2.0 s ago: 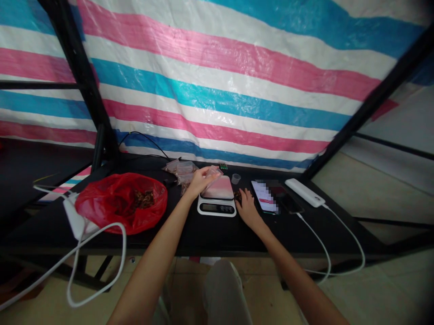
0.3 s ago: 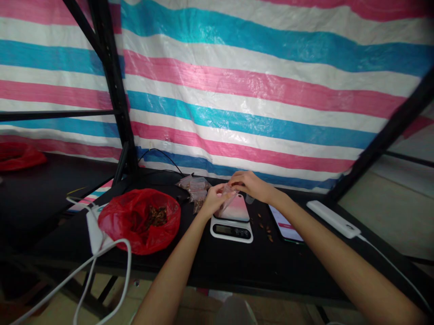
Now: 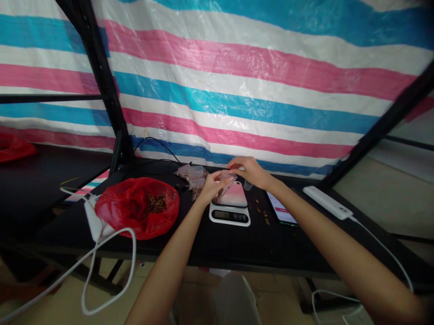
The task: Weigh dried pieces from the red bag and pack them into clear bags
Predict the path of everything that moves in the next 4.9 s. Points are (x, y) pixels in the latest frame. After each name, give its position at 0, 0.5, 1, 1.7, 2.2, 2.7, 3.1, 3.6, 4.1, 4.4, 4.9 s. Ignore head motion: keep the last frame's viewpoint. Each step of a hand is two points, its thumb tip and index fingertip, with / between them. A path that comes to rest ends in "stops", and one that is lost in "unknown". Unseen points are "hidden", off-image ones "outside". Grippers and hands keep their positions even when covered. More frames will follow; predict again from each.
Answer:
right hand: (231, 169)/(226, 169) (239, 183)/(237, 184) (239, 174)/(237, 174) (266, 216)/(262, 208) (262, 214)/(256, 211) (249, 181)/(246, 178) (231, 176)/(227, 174) (257, 208)/(255, 202) (253, 208)/(255, 209) (252, 189)/(253, 189) (253, 183)/(251, 179)

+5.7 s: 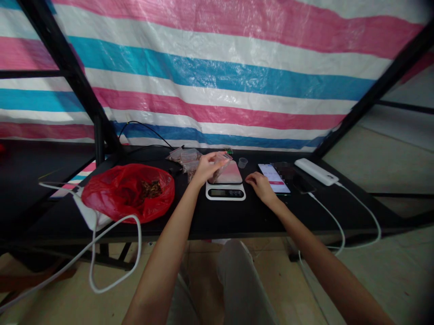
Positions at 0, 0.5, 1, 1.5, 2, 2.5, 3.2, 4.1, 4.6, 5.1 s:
red plastic bag: (129, 192) (129, 192) (129, 192) (129, 192) (129, 192) (129, 192) hidden (166, 196) (170, 186) (172, 185)
small clear plastic cup: (243, 162) (243, 162) (243, 162) (244, 162) (244, 162) (241, 163) (152, 191) (177, 190) (173, 190) (178, 188)
left hand: (229, 161)/(227, 155) (232, 165)/(230, 157) (230, 163)/(229, 156) (232, 165)/(230, 155) (225, 161)/(224, 151) (205, 178)/(210, 175) unknown
right hand: (248, 180)/(245, 182) (233, 156)/(228, 157) (250, 177)/(249, 176) (233, 155)/(231, 153) (246, 161)/(248, 153) (240, 166)/(243, 158) (158, 197)/(150, 184) (181, 195)/(179, 189) (178, 193)/(174, 187) (178, 193)/(175, 183)

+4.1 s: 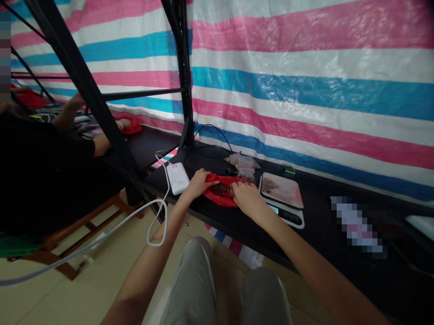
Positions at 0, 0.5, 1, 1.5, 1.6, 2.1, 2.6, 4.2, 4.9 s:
red plastic bag: (220, 190) (227, 183) (230, 183) (224, 184) (224, 185) (226, 187) (230, 183) (216, 182) (216, 182)
small clear zip bag: (278, 188) (278, 188) (278, 188) (278, 188) (278, 188) (278, 188) (278, 188) (288, 179) (285, 184)
small clear plastic cup: (233, 189) (229, 187) (232, 188) (237, 187) (238, 187) (237, 189) (244, 186) (308, 173) (348, 186)
left hand: (218, 182)/(213, 181) (221, 168)/(220, 165) (228, 166)/(227, 161) (214, 168)/(214, 174) (213, 170)/(212, 175) (224, 173)/(223, 176) (229, 168)/(230, 169) (297, 184)/(295, 175) (292, 186)/(289, 172)
right hand: (235, 194)/(234, 188) (232, 192)/(229, 185) (231, 192)/(230, 182) (237, 191)/(236, 183) (241, 191)/(239, 185) (244, 190)/(238, 187) (240, 190)/(238, 182) (306, 180)/(304, 167) (358, 203)/(347, 174)

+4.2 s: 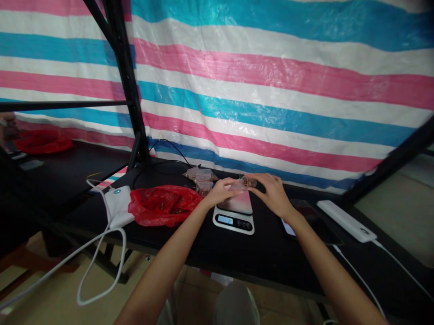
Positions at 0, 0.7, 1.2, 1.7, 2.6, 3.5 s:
red plastic bag: (165, 205) (165, 205) (164, 208) (170, 206) (177, 220) (179, 227)
small clear zip bag: (236, 189) (236, 193) (231, 199) stops
small clear plastic cup: (250, 181) (269, 193) hidden hidden (193, 213) (198, 212)
left hand: (243, 193)/(242, 184) (241, 194)/(238, 181) (201, 191)/(204, 183) (177, 200)/(178, 191) (179, 207)/(185, 188) (179, 204)/(179, 205)
right hand: (249, 188)/(246, 177) (275, 208)/(268, 183) unknown

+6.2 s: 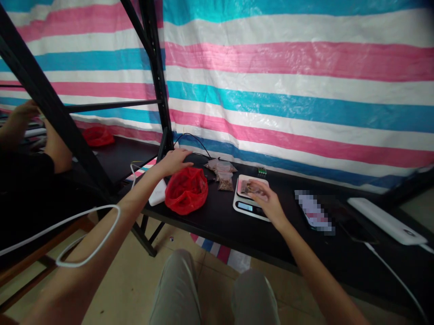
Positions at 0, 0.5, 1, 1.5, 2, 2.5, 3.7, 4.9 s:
red plastic bag: (186, 190) (186, 190) (186, 190) (186, 190) (186, 190) (186, 190) (182, 196) (189, 201)
small clear zip bag: (250, 187) (259, 190) (262, 185) (260, 181) (257, 184) (258, 187) (250, 188) (250, 188)
small clear plastic cup: (252, 189) (291, 193) (287, 181) (279, 171) (271, 170) (287, 182) (197, 193) (208, 201)
left hand: (195, 167)/(197, 157) (269, 202)/(270, 186) (273, 193)/(275, 183) (269, 182)/(272, 176) (267, 183)/(269, 178) (264, 192)/(263, 180) (192, 177)/(193, 176) (192, 181)/(192, 183)
right hand: (249, 193)/(250, 181) (289, 197)/(294, 189) (285, 187)/(286, 176) (277, 180)/(274, 167) (275, 173)/(265, 170) (283, 185)/(286, 174) (193, 197)/(198, 190) (208, 201)/(210, 200)

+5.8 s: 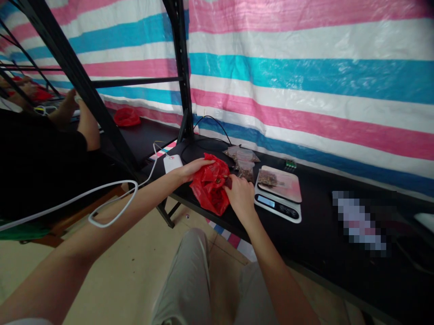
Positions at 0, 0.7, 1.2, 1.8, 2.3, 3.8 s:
small clear plastic cup: (228, 182) (226, 186) (226, 186) (218, 192) (218, 190) (222, 191)
left hand: (216, 163)/(220, 164) (217, 163)/(218, 164) (217, 164)/(219, 165) (210, 161)/(211, 162) (222, 158)/(213, 165) (227, 169)/(223, 167)
right hand: (225, 184)/(229, 179) (224, 187)/(227, 179) (223, 188)/(227, 181) (216, 194)/(218, 188) (213, 191)/(217, 185) (217, 190)/(224, 188)

